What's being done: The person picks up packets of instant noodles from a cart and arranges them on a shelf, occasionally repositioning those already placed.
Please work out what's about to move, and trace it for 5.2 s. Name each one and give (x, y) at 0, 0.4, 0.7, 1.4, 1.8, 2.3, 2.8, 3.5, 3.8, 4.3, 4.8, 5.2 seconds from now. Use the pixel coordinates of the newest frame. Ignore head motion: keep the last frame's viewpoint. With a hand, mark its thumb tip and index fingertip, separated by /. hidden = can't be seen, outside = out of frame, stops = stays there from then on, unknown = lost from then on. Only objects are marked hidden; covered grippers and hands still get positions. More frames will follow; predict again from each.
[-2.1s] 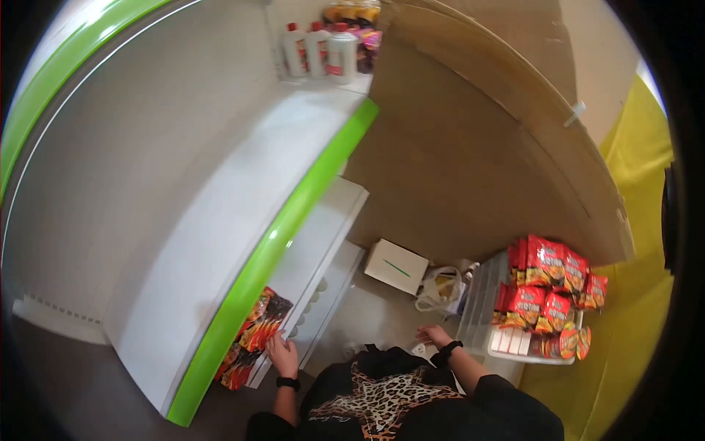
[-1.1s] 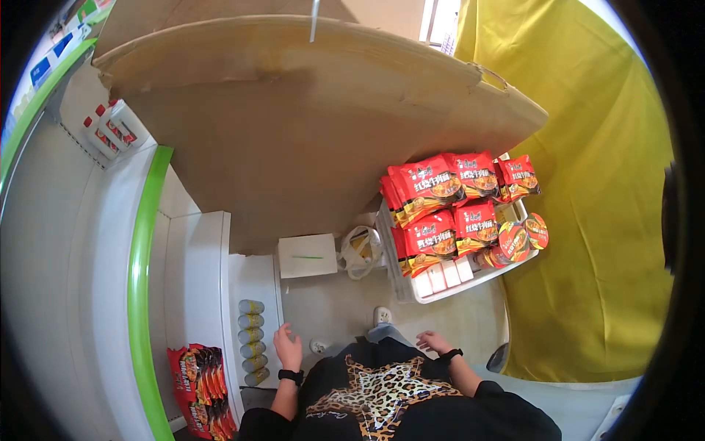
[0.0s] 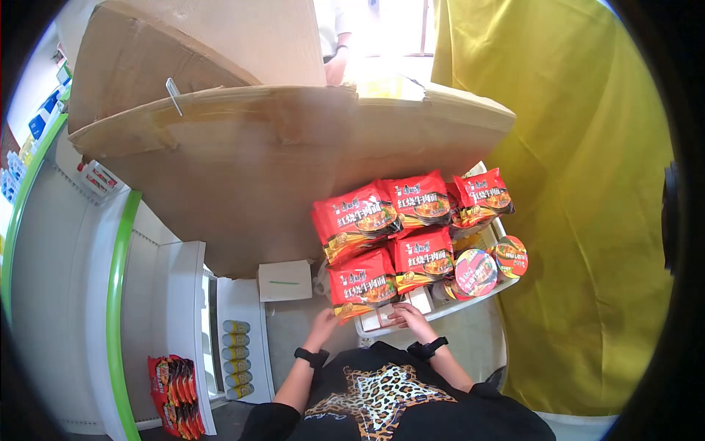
red instant noodle packet: (362, 283) (351, 311) (336, 320) (239, 354) (184, 383) (172, 423) (173, 422) (160, 413) stops
left hand: (342, 316)/(339, 318) (332, 334)/(334, 329) (319, 341)/(322, 334) (237, 381)/(238, 371) (199, 408)/(194, 400) (178, 438)/(175, 434) (178, 437)/(181, 435) (201, 388)/(207, 389) (207, 352)/(211, 351) (269, 333)/(273, 330) (377, 294)/(379, 290) (398, 292)/(398, 286)
right hand: (398, 310)/(392, 308) (381, 318)/(377, 317) (368, 327)/(364, 327) (268, 348)/(269, 346) (202, 371)/(202, 370) (171, 403)/(170, 400) (165, 401)/(166, 398) (270, 347)/(270, 349) (305, 354)/(303, 352) (400, 308)/(395, 306) (443, 292)/(458, 274) (446, 294)/(447, 287)

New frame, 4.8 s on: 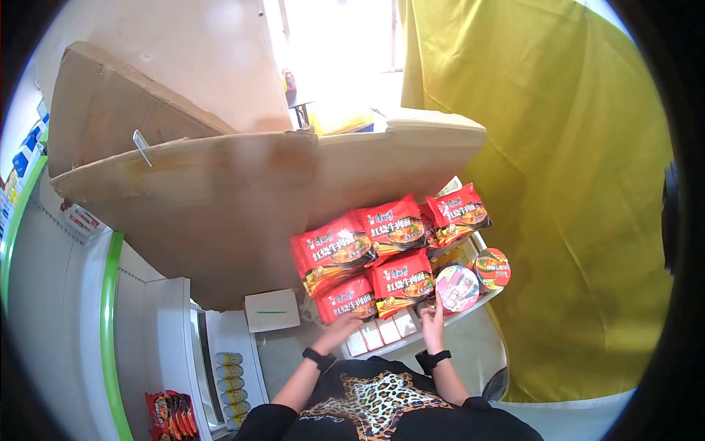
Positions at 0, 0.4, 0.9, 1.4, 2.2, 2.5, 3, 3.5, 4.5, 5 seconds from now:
red instant noodle packet: (402, 282) (401, 284) (380, 316) (300, 345) (204, 394) (171, 411) (169, 424) (172, 424) (154, 413) (154, 413)
left hand: (358, 321)/(361, 318) (380, 317)/(380, 311) (357, 343)/(365, 330) (288, 376)/(291, 362) (211, 422)/(210, 413) (187, 436)/(187, 432) (165, 438)/(167, 438) (168, 436)/(169, 437) (205, 403)/(203, 397) (283, 349)/(284, 340)
right hand: (425, 312)/(439, 293) (430, 313)/(430, 306) (414, 319)/(408, 320) (339, 339)/(342, 341) (220, 378)/(224, 383) (176, 393)/(182, 397) (149, 399)/(152, 399) (159, 399)/(162, 396) (296, 373)/(295, 374) (369, 331)/(365, 326)

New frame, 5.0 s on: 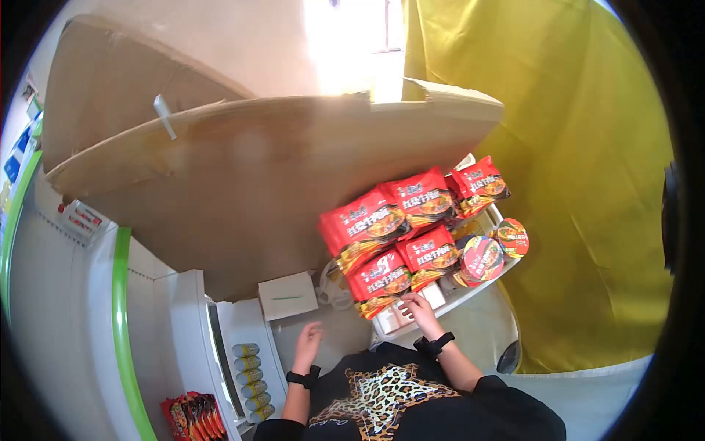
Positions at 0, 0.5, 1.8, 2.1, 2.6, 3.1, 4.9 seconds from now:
red instant noodle packet: (380, 281) (380, 283) (267, 372) (224, 406) outside outside hidden
left hand: (319, 333)/(319, 324) (370, 308)/(369, 311) (264, 400)/(264, 393) (236, 433)/(232, 426) outside outside (216, 425)/(217, 422)
right hand: (407, 304)/(401, 300) (413, 302)/(407, 299) (294, 365)/(297, 369) (234, 390)/(241, 396) outside (174, 423)/(177, 425) (191, 364)/(195, 355)

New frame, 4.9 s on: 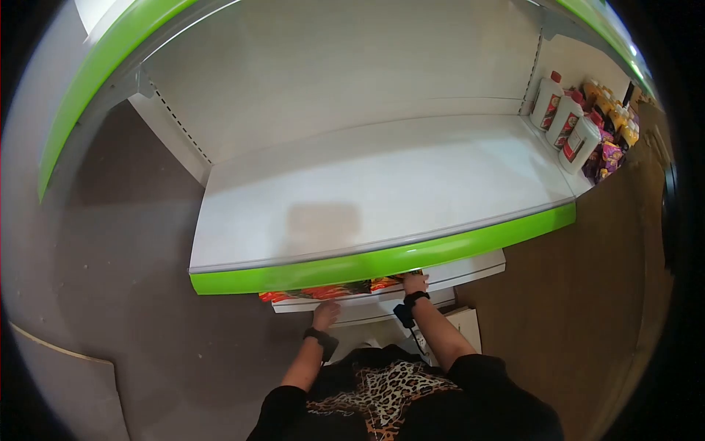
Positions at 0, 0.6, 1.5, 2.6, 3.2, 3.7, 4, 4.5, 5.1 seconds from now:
left hand: (333, 304)/(336, 299) (314, 298)/(318, 297) (290, 304)/(295, 302) (275, 276)/(282, 281) (265, 279)/(275, 278) (307, 287)/(310, 284) (366, 283)/(373, 280) (335, 304)/(340, 303) (318, 315)/(323, 314)
right hand: (408, 272)/(418, 274) (382, 267)/(381, 265) (422, 269)/(422, 268) unknown

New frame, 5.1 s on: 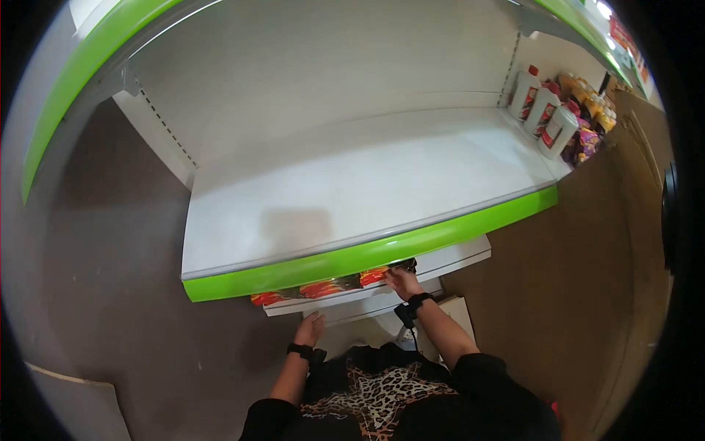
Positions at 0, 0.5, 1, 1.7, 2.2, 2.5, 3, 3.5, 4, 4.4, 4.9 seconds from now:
red instant noodle packet: hidden (541, 435) (541, 435) (541, 435) (526, 438) (506, 426) (446, 312) (387, 266) (381, 272) (385, 270) (386, 267)
left hand: (314, 313)/(318, 312) (335, 312)/(339, 313) (390, 333)/(390, 334) (520, 427)/(520, 425) (511, 440)/(517, 436) (487, 427)/(495, 422) (410, 326)/(420, 317) (356, 275)/(354, 266) (360, 272)/(358, 265) (356, 281)/(354, 274) (342, 289)/(344, 292)
right hand: (395, 269)/(391, 268) (426, 335)/(420, 335) (445, 405)/(441, 400) outside outside outside (470, 341)/(462, 339) (415, 269)/(409, 268) (407, 262)/(405, 260) (412, 268)/(410, 269) (403, 273)/(400, 281)

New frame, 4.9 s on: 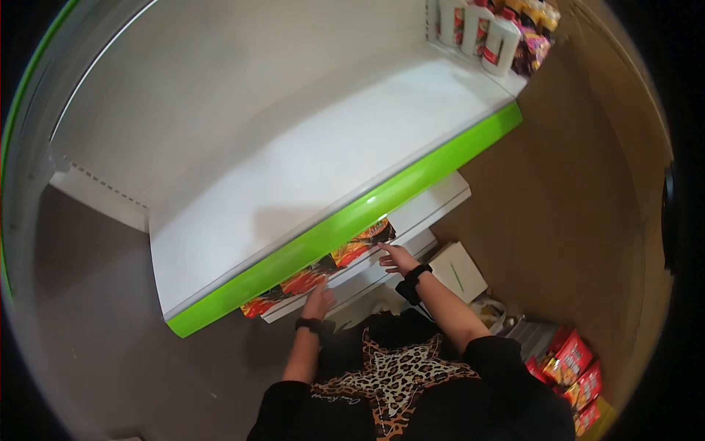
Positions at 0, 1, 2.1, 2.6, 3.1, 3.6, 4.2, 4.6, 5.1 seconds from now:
red instant noodle packet: (361, 243) (368, 220) (349, 186) stops
stack of red noodle packets: (262, 302) (262, 302) (268, 289) (274, 289) (276, 278) (272, 272) (267, 264) stops
stack of red noodle packets: (307, 278) (323, 248) (323, 238) stops
stack of red noodle packets: (365, 245) (376, 225) (370, 201) (372, 209) stops
left hand: (323, 279)/(329, 281) (312, 258)/(327, 255) (309, 276)/(330, 285) (265, 295)/(289, 280) (272, 259)/(291, 255) (259, 222)/(273, 229) (328, 289)/(329, 291) (397, 294)/(395, 295) (497, 357)/(493, 354)
right hand: (380, 243)/(381, 251) (365, 229)/(382, 231) (374, 226)/(367, 228) (462, 279)/(446, 283) (487, 313)/(472, 315) (487, 327)/(474, 328) (475, 340)/(467, 338) (496, 367)/(488, 364) (516, 417)/(513, 412)

